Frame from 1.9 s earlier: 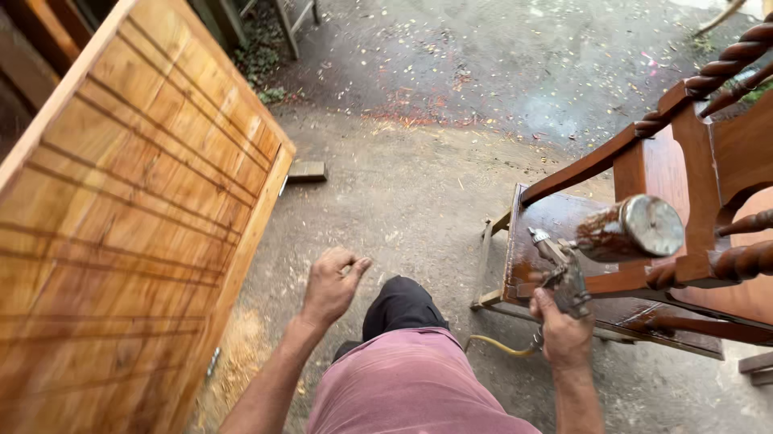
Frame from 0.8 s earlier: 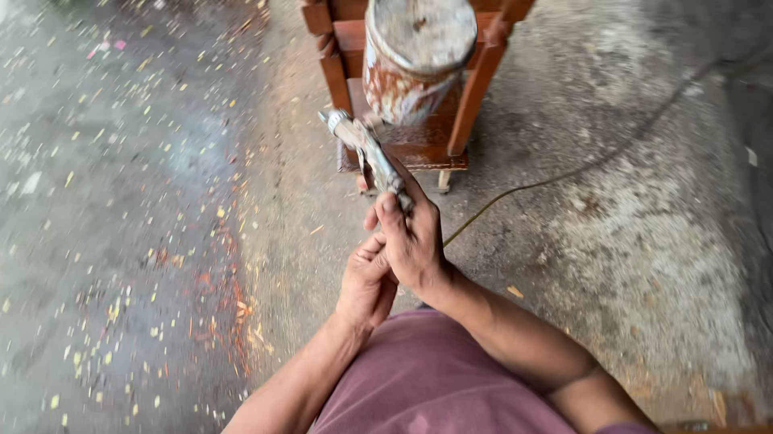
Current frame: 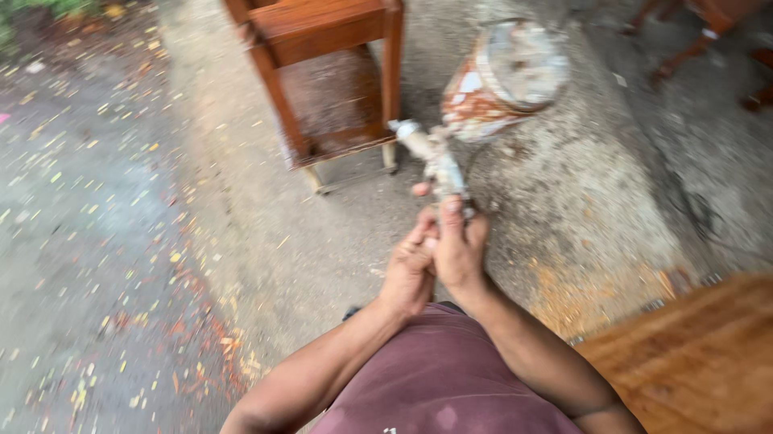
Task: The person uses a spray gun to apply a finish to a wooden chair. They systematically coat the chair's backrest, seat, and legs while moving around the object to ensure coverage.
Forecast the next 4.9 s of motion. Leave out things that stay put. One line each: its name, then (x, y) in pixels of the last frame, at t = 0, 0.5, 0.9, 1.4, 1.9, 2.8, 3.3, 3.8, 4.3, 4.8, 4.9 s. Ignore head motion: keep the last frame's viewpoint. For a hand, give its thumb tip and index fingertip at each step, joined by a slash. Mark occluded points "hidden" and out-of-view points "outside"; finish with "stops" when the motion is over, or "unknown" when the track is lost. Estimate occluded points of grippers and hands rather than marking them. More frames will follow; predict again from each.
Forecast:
metal spray gun with paint cup: (453, 145) (483, 157) (635, 169) (517, 177) (456, 176) (450, 99) (389, 144) (379, 143) (342, 165) (442, 85) (430, 78)
yellow air hose: (473, 157) (453, 273) (452, 275) (378, 250) (383, 231) (366, 186) (347, 184) (362, 222) (300, 246) (345, 201) (364, 222)
left hand: (435, 242)/(439, 219) (466, 278)/(463, 255) (391, 312)/(391, 307) (327, 269)/(313, 272) (348, 260)/(341, 250) (323, 235)/(322, 234) (305, 226)/(302, 221) (341, 211)/(327, 186) (371, 214)/(378, 190) (409, 251)/(424, 209) (421, 253)/(425, 236)
right hand: (454, 192)/(421, 183) (510, 205)/(474, 166) (693, 138)/(617, 126) (529, 217)/(501, 197) (464, 218)/(447, 208) (450, 129)/(445, 135) (416, 173)/(401, 174) (397, 177)/(392, 186) (370, 210)/(363, 199) (454, 122)/(427, 119) (445, 111)/(419, 109)

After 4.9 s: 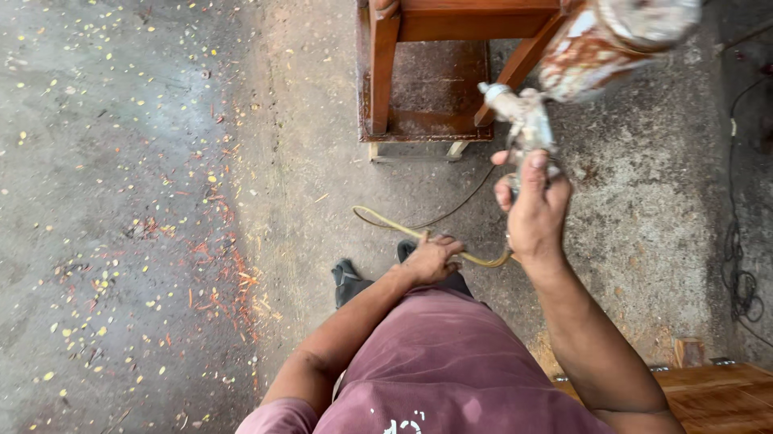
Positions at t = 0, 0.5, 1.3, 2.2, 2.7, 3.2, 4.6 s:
metal spray gun with paint cup: (537, 111) (591, 82) (473, 111) (710, 249) outside hidden hidden
yellow air hose: (405, 229) (422, 230) (353, 236) (485, 263) (522, 390) outside (646, 290)
carved varnished wooden chair: (471, 18) (471, 18) (471, 18) hidden hidden outside outside
left hand: (451, 267)/(460, 251) (349, 241)/(344, 237) (277, 188)/(259, 161) unknown
right hand: (542, 157)/(509, 139) (582, 112)/(561, 118) (486, 147)/(456, 153) (712, 313)/(646, 274) outside unknown

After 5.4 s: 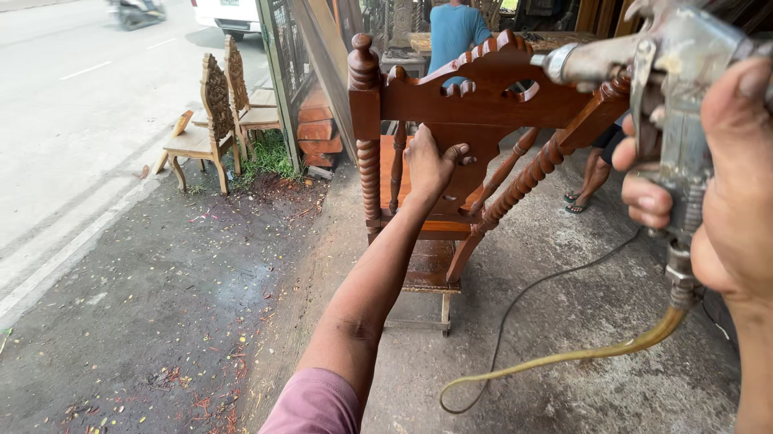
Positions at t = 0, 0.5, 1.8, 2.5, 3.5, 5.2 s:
metal spray gun with paint cup: (682, 84) (671, 61) (611, 230) (616, 243) (734, 207) (573, 370)
yellow air hose: (550, 359) (558, 364) (401, 383) (400, 377) (455, 389) (468, 426)
carved varnished wooden chair: (441, 181) (446, 182) (494, 196) (500, 209) (494, 208) hidden
left hand: (465, 146)/(436, 133) (468, 146)/(439, 134) (495, 176)/(482, 156) (499, 186)/(492, 167) (498, 188)/(488, 166) unknown
right hand: (753, 84)/(642, 141) (736, 57)/(632, 109) (588, 287)/(588, 264) (571, 283)/(597, 285) (713, 221)/(718, 271) (558, 405)/(547, 402)

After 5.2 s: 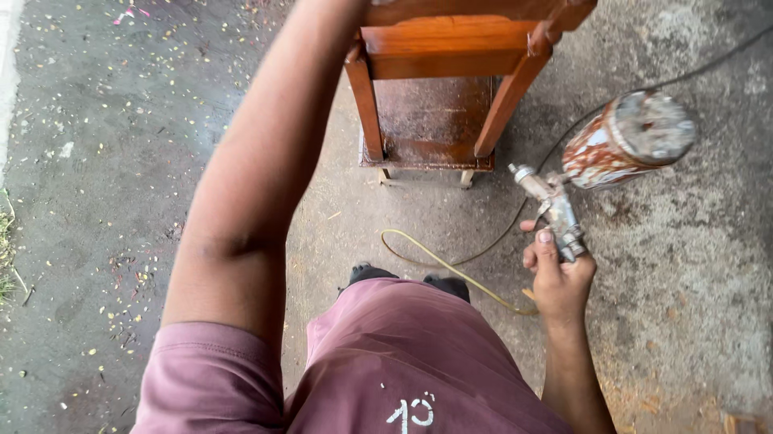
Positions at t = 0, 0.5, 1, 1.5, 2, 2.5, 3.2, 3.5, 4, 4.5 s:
metal spray gun with paint cup: (565, 193) (473, 161) (467, 116) (522, 88) (436, 81) (418, 170) (453, 109) (469, 86) (451, 123) (449, 114)
yellow air hose: (441, 263) (457, 267) (401, 286) (396, 245) (359, 159) (387, 202) (382, 160) (361, 155) (335, 174) (347, 175)
right hand: (540, 233)/(528, 228) (469, 223)/(470, 222) (465, 177)/(454, 149) (506, 136)/(508, 108) (435, 134)/(444, 106) (425, 189)/(433, 172) (462, 144)/(460, 126) (477, 111)/(462, 115) (463, 128)/(442, 145) (451, 129)/(440, 141)

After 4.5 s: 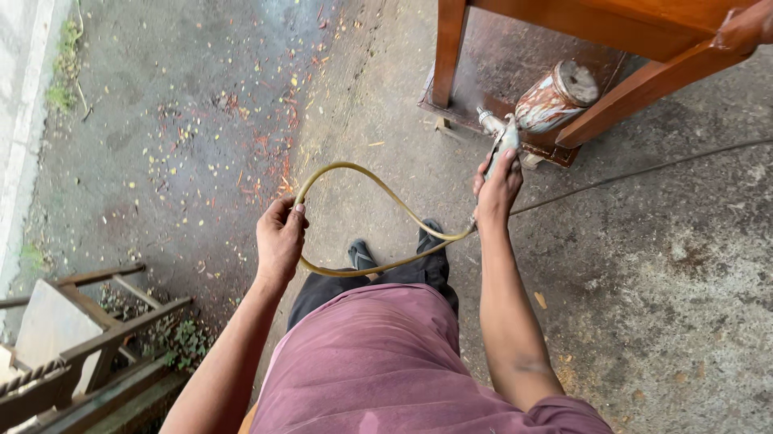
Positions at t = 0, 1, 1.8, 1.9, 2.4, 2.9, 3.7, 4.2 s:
metal spray gun with paint cup: (517, 127) (536, 113) (648, 154) (695, 162) (679, 229) outside outside (556, 408)
yellow air hose: (360, 169) (441, 158) (476, 166) (484, 166) (470, 178) (527, 233) (373, 324) (392, 320)
left hand: (301, 205)/(304, 201) (374, 180)/(373, 179) (380, 178)/(382, 177) (380, 176)/(383, 175) (371, 165)/(377, 164) (422, 200)/(431, 191) (555, 283)/(569, 326) (571, 282)/(601, 327)
right hand: (511, 150)/(492, 154) (499, 136)/(529, 148) (580, 187)/(602, 199) (607, 208)/(629, 213) (614, 247)/(613, 238) (745, 288)/(750, 314) outside/(525, 421) (459, 423)/(503, 367)

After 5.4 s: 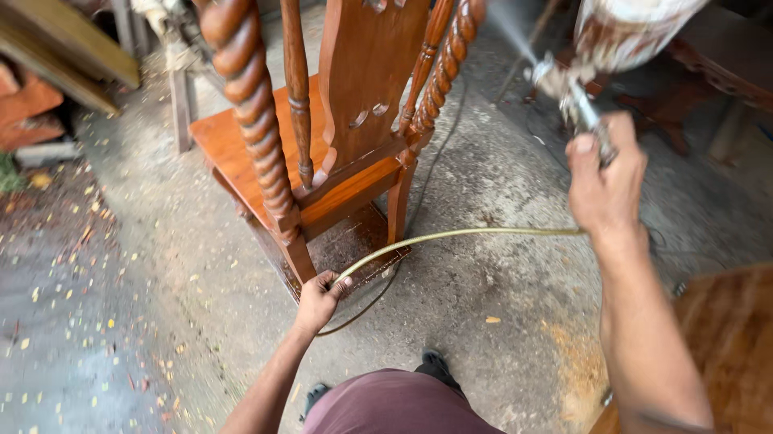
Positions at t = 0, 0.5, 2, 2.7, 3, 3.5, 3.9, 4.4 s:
metal spray gun with paint cup: (580, 84) (454, 228) outside (349, 112) (371, 68) outside (385, 138) (466, 21)
yellow air hose: (453, 233) (406, 285) (403, 174) (397, 237) (400, 237) (392, 217) (390, 274) (404, 254)
left hand: (350, 280)/(344, 289) (373, 335)/(367, 338) (378, 335)/(363, 334) (390, 324)/(377, 323) (383, 337)/(372, 335) (365, 352)/(353, 344) (361, 352)/(353, 343) (358, 355)/(349, 346)
right hand: (585, 134)/(588, 145) (469, 260)/(473, 244) outside (399, 137)/(398, 127) (411, 107)/(412, 98) (509, 21)/(470, 20) (426, 183)/(434, 162) (510, 96)/(479, 74)

